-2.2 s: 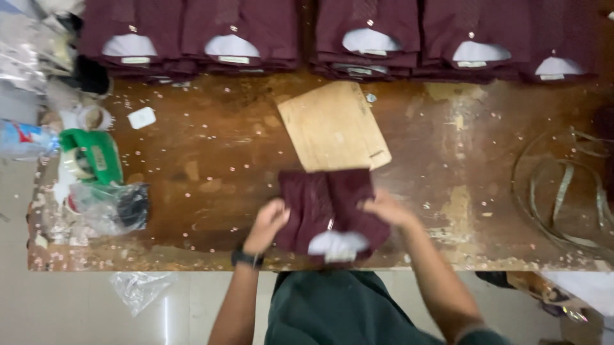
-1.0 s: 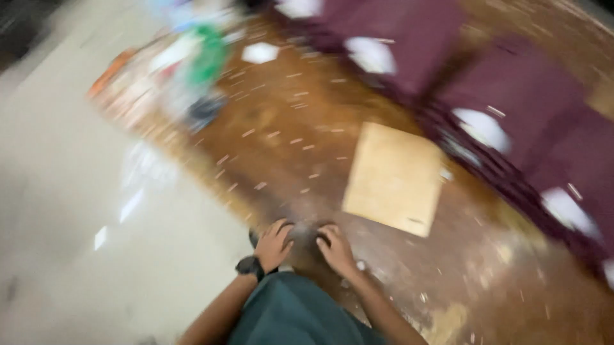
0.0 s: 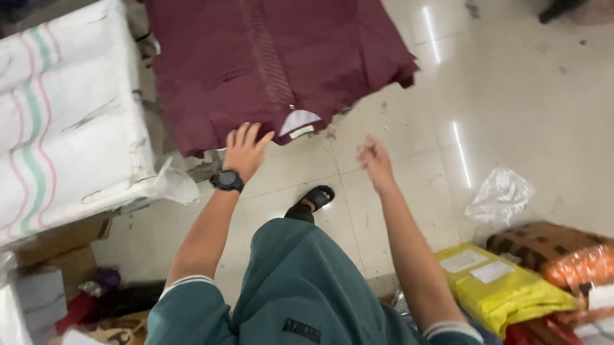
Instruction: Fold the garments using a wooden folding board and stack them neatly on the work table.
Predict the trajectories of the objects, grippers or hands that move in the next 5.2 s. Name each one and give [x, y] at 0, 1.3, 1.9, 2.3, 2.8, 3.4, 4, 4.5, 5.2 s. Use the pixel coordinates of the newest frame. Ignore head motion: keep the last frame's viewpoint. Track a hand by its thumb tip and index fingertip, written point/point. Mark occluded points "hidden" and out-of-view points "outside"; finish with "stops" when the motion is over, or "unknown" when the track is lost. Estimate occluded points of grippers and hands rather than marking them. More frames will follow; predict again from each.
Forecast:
maroon shirt with patterned placket: [273, 62] outside outside outside outside outside outside stops
left hand: [262, 148]/[272, 131] outside outside outside outside outside outside outside outside
right hand: [363, 150]/[368, 140] outside outside outside outside outside outside unknown

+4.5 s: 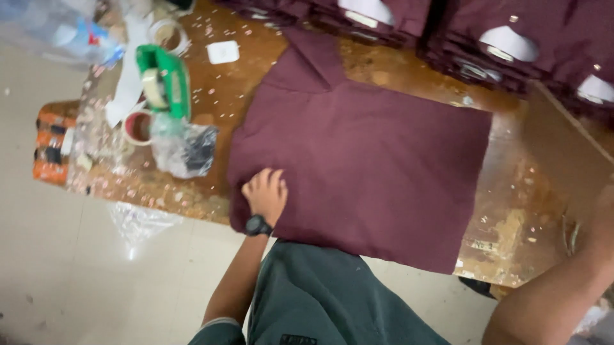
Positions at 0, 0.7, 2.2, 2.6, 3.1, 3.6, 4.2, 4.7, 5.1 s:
maroon shirt with patterned placket: [360, 168] [360, 168] [374, 163] [374, 158] [362, 153] [366, 175] [371, 178] [343, 173] [335, 176]
wooden folding board: [391, 130] [280, 162] [237, 152] stops
left hand: [284, 182]/[282, 171] [220, 188]/[215, 175] [286, 184]/[284, 167] [282, 119]/[277, 108] [289, 77]/[276, 75] [289, 154]/[285, 140] [366, 193]/[353, 178] [464, 236]/[460, 232] [372, 223]/[366, 220]

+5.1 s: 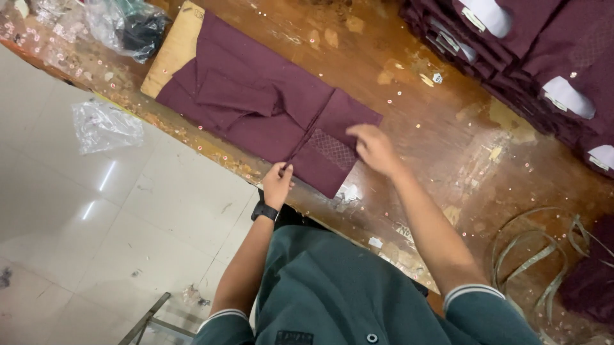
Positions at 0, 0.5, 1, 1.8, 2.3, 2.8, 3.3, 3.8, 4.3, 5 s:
maroon shirt with patterned placket: [269, 107] [244, 94] [224, 82] [246, 93] [254, 95] [256, 98] [245, 93] outside outside outside
wooden folding board: [175, 50] [175, 50] [175, 50] [273, 140] [294, 144] [401, 155] [391, 93] stops
left hand: [291, 167]/[289, 165] [277, 153]/[280, 151] [174, 109]/[181, 114] [229, 161]/[230, 151] [227, 151]/[218, 147] [230, 148]/[227, 151] [195, 114]/[188, 105] outside outside [191, 204]/[181, 195]
right hand: [357, 140]/[348, 132] [287, 104]/[291, 102] [186, 27]/[185, 15] [316, 94]/[299, 88] [304, 151]/[304, 154] [436, 182]/[444, 186] [268, 85]/[283, 79] outside outside [193, 184]/[188, 175]

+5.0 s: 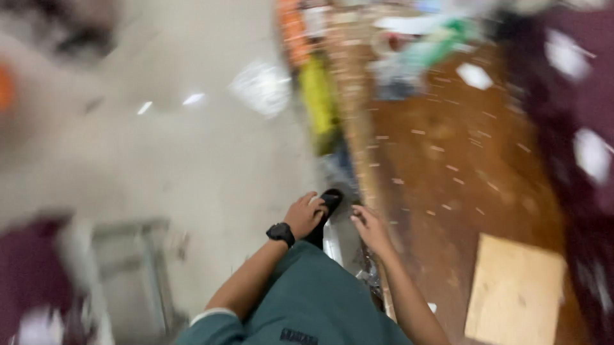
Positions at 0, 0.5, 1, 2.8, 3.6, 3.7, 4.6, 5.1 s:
maroon shirt with patterned placket: [34, 283] [34, 283] [45, 286] outside [446, 234] [459, 239] [463, 243] [469, 241]
wooden folding board: [515, 295] [515, 295] [515, 295] [515, 295] [515, 295] [515, 295] [515, 295] outside
left hand: [320, 213]/[322, 201] [117, 333]/[98, 329] outside [382, 250]/[377, 247] [463, 168]/[473, 160] [478, 169]/[490, 158] [503, 271]/[517, 264] [510, 253]/[523, 249]
right hand: [352, 214]/[351, 203] [200, 280]/[197, 271] [42, 246]/[65, 230] unknown

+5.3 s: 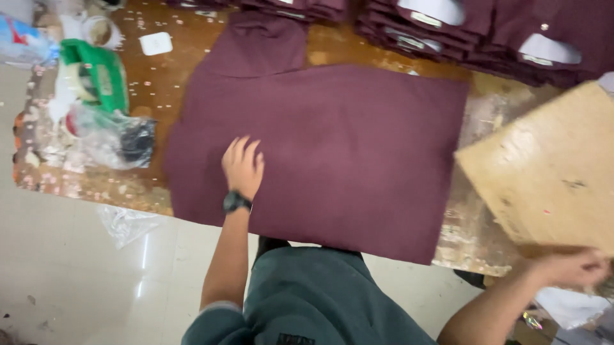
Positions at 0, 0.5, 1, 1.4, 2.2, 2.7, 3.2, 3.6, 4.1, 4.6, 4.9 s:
maroon shirt with patterned placket: [317, 158] [317, 158] [317, 158] [344, 148] [330, 155] [328, 149] [334, 129] [327, 133] [309, 165] [309, 174] [312, 171]
wooden folding board: [547, 172] [233, 148] [221, 150] [178, 146] stops
left hand: [259, 157]/[258, 145] [151, 184]/[156, 173] [156, 188]/[150, 179] [212, 216]/[207, 203] [193, 140]/[177, 126] [265, 189]/[273, 172] [240, 87]/[241, 83] [229, 53]/[222, 61] [196, 161]/[187, 150] [273, 165]/[278, 151] [277, 183]/[278, 172]
right hand: [597, 254]/[590, 242] [285, 172]/[286, 171] [343, 238]/[352, 230] [380, 244]/[372, 242] [414, 212]/[432, 212] [312, 203]/[319, 186] [438, 135]/[456, 127] [433, 107]/[436, 98] [414, 205]/[429, 190] [329, 202]/[336, 184] [345, 176]/[354, 157]

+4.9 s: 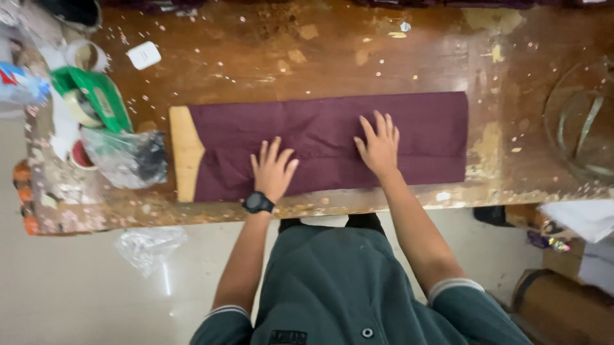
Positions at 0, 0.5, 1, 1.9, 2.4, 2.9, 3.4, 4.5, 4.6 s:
maroon shirt with patterned placket: [326, 146] [333, 138] [325, 155] [288, 155] [282, 161] [235, 159] [230, 157] [247, 147] [247, 148]
wooden folding board: [185, 153] [185, 153] [185, 153] [185, 153] [185, 153] [185, 153] [181, 151] [304, 169] [304, 169]
left hand: [296, 165]/[292, 155] [390, 169]/[383, 156] [456, 187]/[449, 162] [352, 180]/[346, 179] [357, 195]/[337, 186] [261, 192]/[272, 188] [201, 194]/[203, 200] [266, 208]/[260, 208] [266, 207]/[260, 209]
right hand: [359, 143]/[363, 122] [481, 126]/[492, 115] [450, 119]/[449, 104] [360, 116]/[351, 104] [386, 156]/[371, 155] [219, 156]/[225, 147] [216, 117]/[222, 101] [299, 120]/[297, 110] [297, 122]/[297, 115]

